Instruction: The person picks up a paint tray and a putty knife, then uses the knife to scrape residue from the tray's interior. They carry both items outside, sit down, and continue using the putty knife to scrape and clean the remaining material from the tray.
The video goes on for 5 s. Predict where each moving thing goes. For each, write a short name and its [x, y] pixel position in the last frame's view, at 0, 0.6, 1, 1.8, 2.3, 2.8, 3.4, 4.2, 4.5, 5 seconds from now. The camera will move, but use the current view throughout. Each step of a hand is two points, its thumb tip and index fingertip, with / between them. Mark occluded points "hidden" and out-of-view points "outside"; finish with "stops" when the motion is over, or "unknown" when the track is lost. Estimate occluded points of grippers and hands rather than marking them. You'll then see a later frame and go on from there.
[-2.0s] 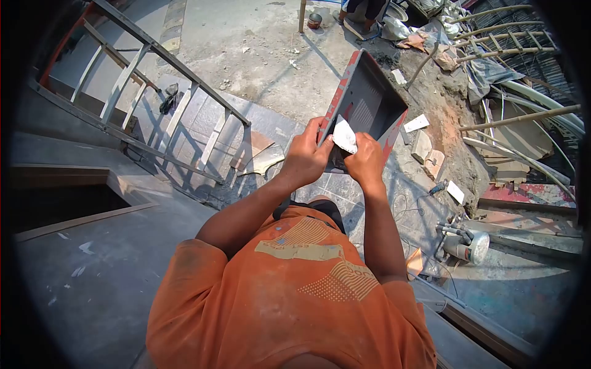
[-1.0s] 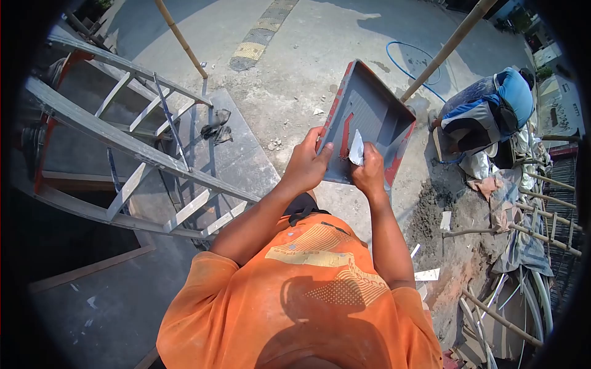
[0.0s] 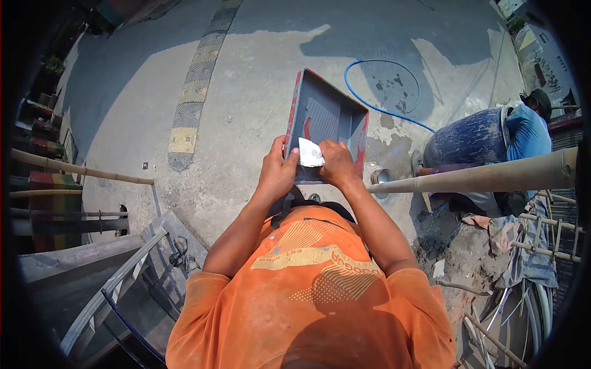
gray and red paint tray: [327, 125] [380, 22] [392, 4] [458, 26] [473, 59] [484, 81] [487, 74] [491, 74] [493, 70] [503, 63]
putty knife with dark handle: [314, 155] [380, 44] [393, 23] [454, 35] [469, 49] [483, 67] [485, 64] [493, 67] [493, 67] [498, 67]
left hand: [298, 151]/[294, 141] [365, 26]/[362, 24] [381, 7]/[378, 6] [443, 13]/[443, 15] [469, 37]/[469, 41] [480, 58]/[481, 63] [486, 56]/[486, 59] [494, 61]/[494, 66] [493, 57]/[493, 62] [497, 53]/[496, 56]
right hand: [323, 163]/[322, 153] [370, 40]/[376, 43] [385, 18]/[388, 22] [451, 30]/[450, 33] [467, 44]/[470, 51] [480, 61]/[482, 66] [480, 62]/[484, 68] [488, 65]/[491, 70] [490, 66]/[491, 69] [499, 65]/[496, 65]

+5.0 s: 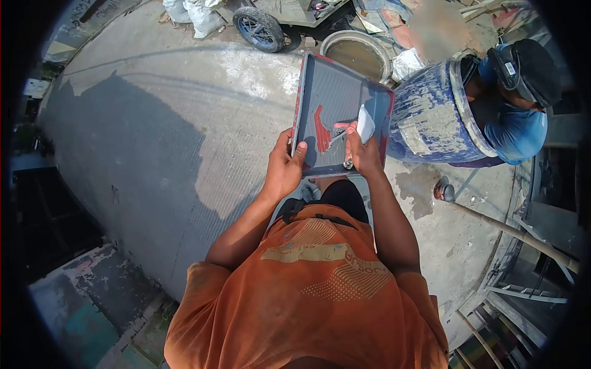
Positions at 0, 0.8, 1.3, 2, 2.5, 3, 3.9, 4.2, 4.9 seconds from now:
gray and red paint tray: [338, 115] [269, 34] [279, 60] [282, 76] [277, 83] stops
putty knife with dark handle: [362, 132] [280, 69] [292, 74] [289, 92] [290, 94] [288, 95] [292, 85] stops
left hand: [304, 140]/[301, 131] [243, 54]/[243, 55] [262, 71]/[265, 72] [272, 80]/[274, 80] [269, 83]/[272, 83] [269, 82]/[272, 82] [271, 83]/[273, 83] stops
right hand: [346, 127]/[346, 135] [279, 68]/[274, 59] [287, 77]/[288, 76] [288, 93]/[284, 86] [288, 94]/[284, 89] [286, 95]/[284, 91] [287, 86]/[289, 83] [292, 87]/[293, 84] [289, 79]/[289, 79]

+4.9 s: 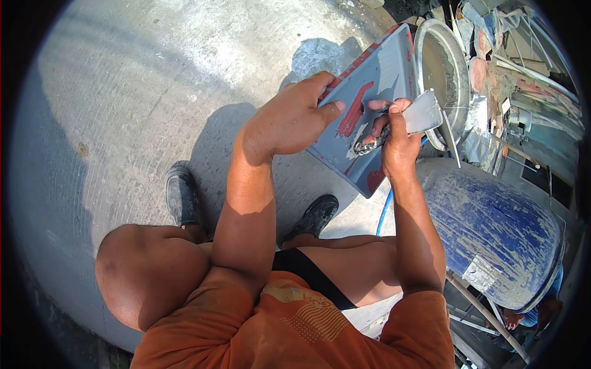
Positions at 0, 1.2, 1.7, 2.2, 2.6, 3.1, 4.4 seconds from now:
gray and red paint tray: [368, 111] [367, 126] [373, 135] [358, 130] [368, 129] [347, 114] [310, 124]
putty knife with dark handle: [406, 121] [416, 119] [400, 117] [416, 117] [392, 115] [403, 123] [402, 161]
left hand: [341, 103]/[337, 92] [341, 113]/[339, 105] [348, 123]/[350, 111] [332, 115]/[333, 106] [343, 118]/[341, 107] [312, 102]/[314, 94] [304, 117]/[312, 103]
right hand: [393, 105]/[389, 103] [408, 102]/[402, 104] [387, 119]/[397, 114] [402, 110]/[409, 110] [372, 112]/[380, 116] [386, 111]/[384, 119] [394, 148]/[394, 135]

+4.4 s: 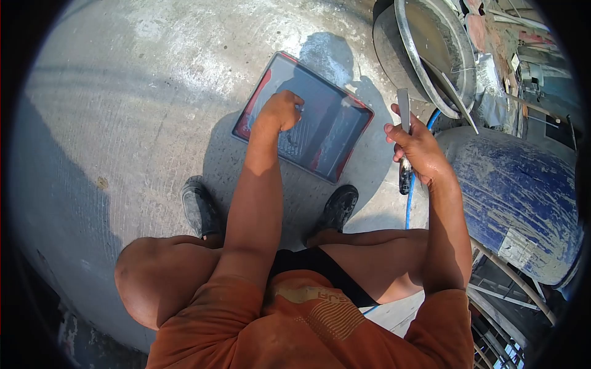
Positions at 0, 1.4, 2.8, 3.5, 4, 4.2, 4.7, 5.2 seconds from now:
gray and red paint tray: [307, 117] [301, 100] [302, 92] [309, 89] stops
putty knife with dark handle: [404, 137] [333, 128] [294, 95] [304, 90] [304, 101] [307, 85] [308, 93] [311, 79]
left hand: [298, 111]/[304, 96] [246, 113]/[243, 109] [253, 108]/[245, 96] [264, 116]/[255, 105] stops
right hand: [390, 123]/[392, 110] [325, 131]/[333, 120] [284, 99]/[289, 86] [295, 93]/[299, 81] [296, 99]/[300, 86] [297, 88]/[301, 75] [301, 94]/[305, 81] [302, 85]/[306, 73]

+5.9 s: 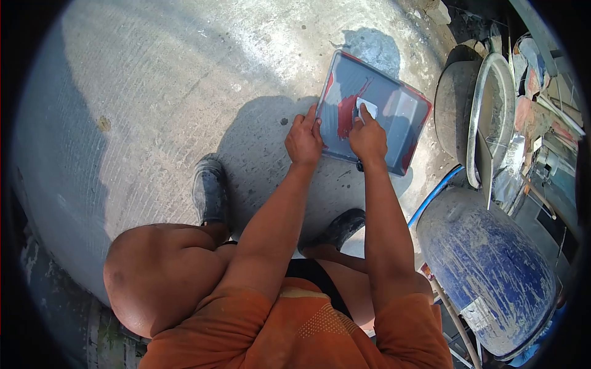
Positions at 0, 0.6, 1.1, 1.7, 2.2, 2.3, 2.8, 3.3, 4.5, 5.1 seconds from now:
putty knife with dark handle: [366, 120] [373, 104] [373, 107] [357, 124] [366, 108] [369, 104] [365, 111] [372, 97] [357, 114] [364, 104]
right hand: [358, 119]/[363, 106] [363, 105]/[369, 91] [365, 110]/[370, 95] [352, 120]/[357, 105] [359, 109]/[362, 95] [359, 107]/[362, 93] [358, 109]/[364, 95] [363, 99]/[367, 86] [351, 110]/[358, 96] [356, 107]/[365, 92]

